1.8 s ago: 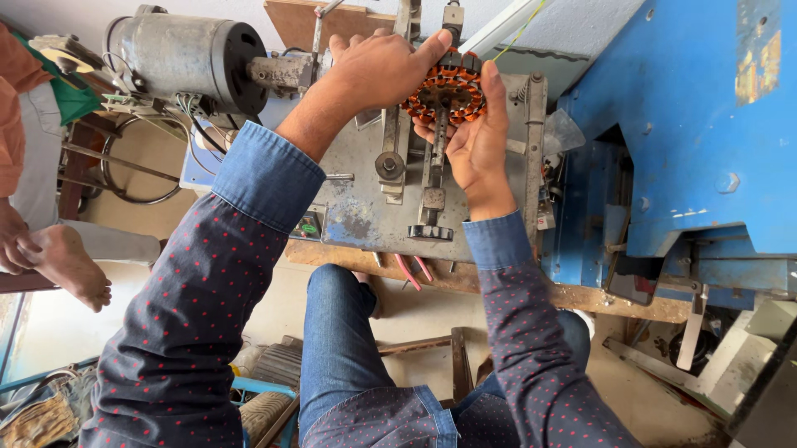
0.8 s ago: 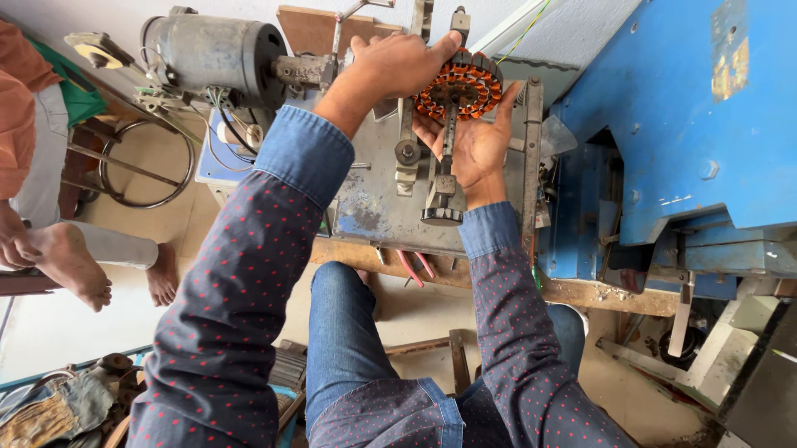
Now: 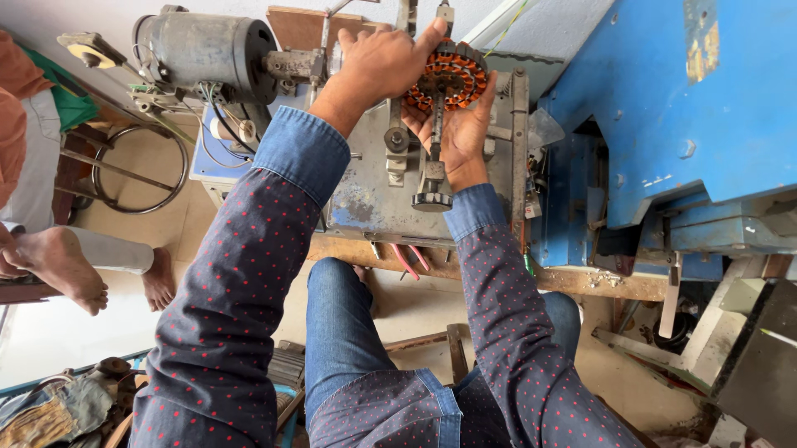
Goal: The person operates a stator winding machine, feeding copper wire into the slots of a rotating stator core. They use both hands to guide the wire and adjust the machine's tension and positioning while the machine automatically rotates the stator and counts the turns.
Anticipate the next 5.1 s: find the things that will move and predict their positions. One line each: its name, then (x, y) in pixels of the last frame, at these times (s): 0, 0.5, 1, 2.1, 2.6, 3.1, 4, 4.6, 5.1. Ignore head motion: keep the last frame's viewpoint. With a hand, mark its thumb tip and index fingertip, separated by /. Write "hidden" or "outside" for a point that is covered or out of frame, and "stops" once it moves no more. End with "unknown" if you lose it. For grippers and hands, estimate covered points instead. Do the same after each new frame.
right hand: (498, 82)/(430, 67) (498, 82)/(431, 66) (496, 85)/(431, 65) (496, 86)/(424, 71) (498, 83)/(437, 65) (465, 99)/(482, 65) (505, 81)/(457, 63) (498, 77)/(444, 54) (497, 80)/(435, 60)

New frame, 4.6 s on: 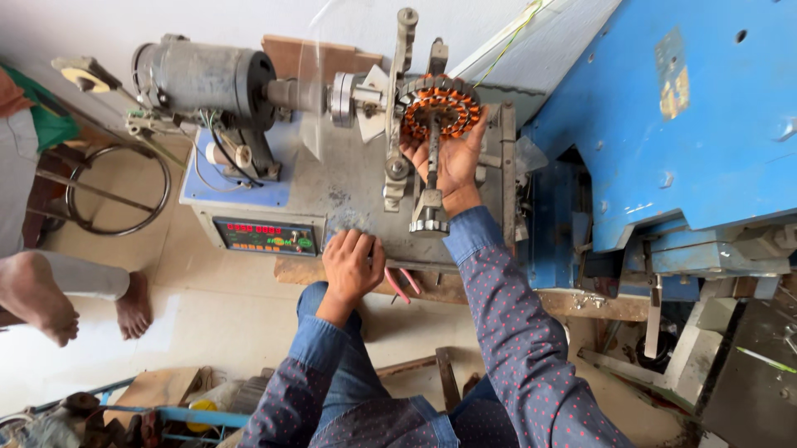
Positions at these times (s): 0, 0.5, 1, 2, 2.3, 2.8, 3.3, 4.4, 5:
left hand: (377, 240)/(372, 244) (386, 223)/(379, 235) stops
right hand: (490, 110)/(438, 87) (489, 112)/(429, 92) (489, 114)/(427, 93) (490, 115)/(422, 97) (490, 114)/(424, 95) (491, 114)/(422, 97) (492, 114)/(424, 96) (489, 117)/(451, 92) (486, 117)/(461, 89)

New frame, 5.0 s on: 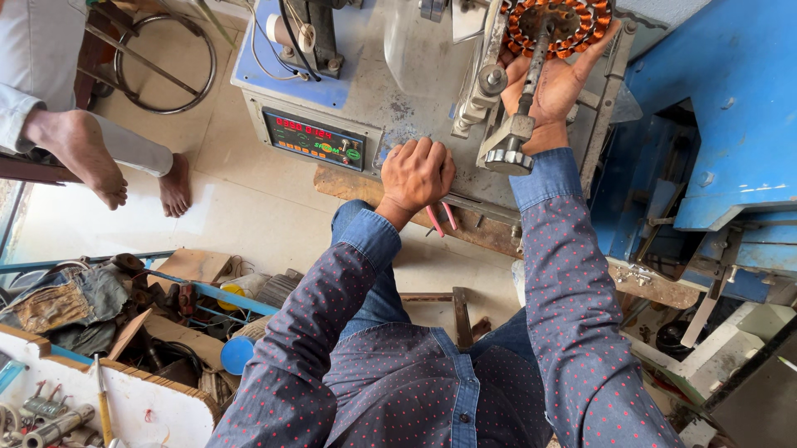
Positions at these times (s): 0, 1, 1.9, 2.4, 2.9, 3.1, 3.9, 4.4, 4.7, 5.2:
right hand: (603, 39)/outside (605, 48)/(560, 2) (605, 50)/(543, 9) (609, 48)/(547, 6) (606, 41)/outside (605, 40)/outside (607, 42)/(556, 0) (602, 44)/(553, 2) (601, 44)/(551, 3) (604, 42)/(559, 0)

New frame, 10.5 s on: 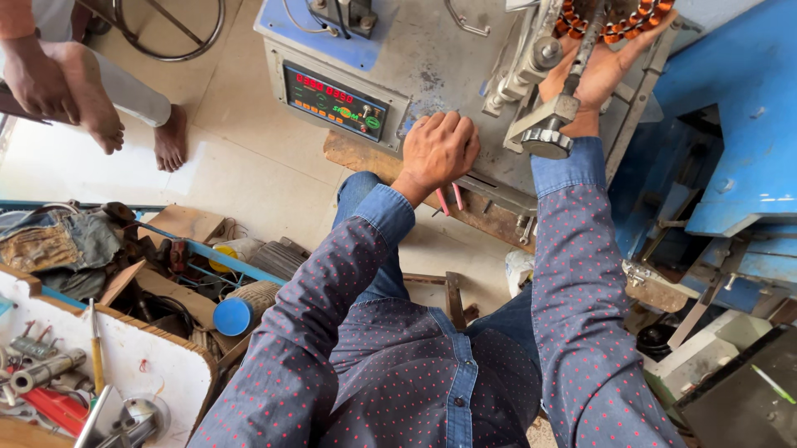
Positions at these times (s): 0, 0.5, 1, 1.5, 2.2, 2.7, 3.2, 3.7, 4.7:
copper-wound stator core: (610, 7) outside outside stops
left hand: (475, 129)/(462, 137) (459, 68)/(478, 17) (477, 82)/(491, 55) (499, 57)/(497, 52) (484, 49)/(488, 48) (487, 53)/(475, 52) (480, 70)/(518, 24) (545, 10)/outside (545, 30)/outside
right hand: (657, 35)/outside (668, 23)/outside (682, 14)/outside (666, 26)/(590, 27) (573, 53)/(565, 13) (562, 59)/(559, 44) (564, 68)/(574, 55) (566, 72)/(561, 42) (627, 158)/(670, 124)

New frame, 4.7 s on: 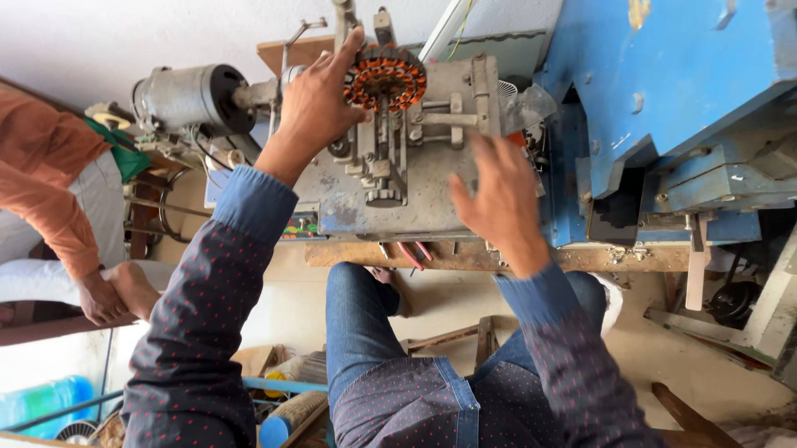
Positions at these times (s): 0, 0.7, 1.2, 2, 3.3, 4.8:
long flat metal lever: (489, 124) (497, 142) (505, 143) (506, 144) (497, 143) (471, 126)
left hand: (366, 119)/(356, 30) (373, 123)/(374, 30) (376, 124)/(377, 31) (371, 125)/(365, 41) (369, 121)/(357, 43) (374, 118)/(312, 26)
right hand: (458, 176)/(475, 137) (503, 225)/(508, 220) (516, 226)/(506, 200) (514, 226)/(505, 206) (498, 227)/(500, 214) (421, 53)/(388, 72)

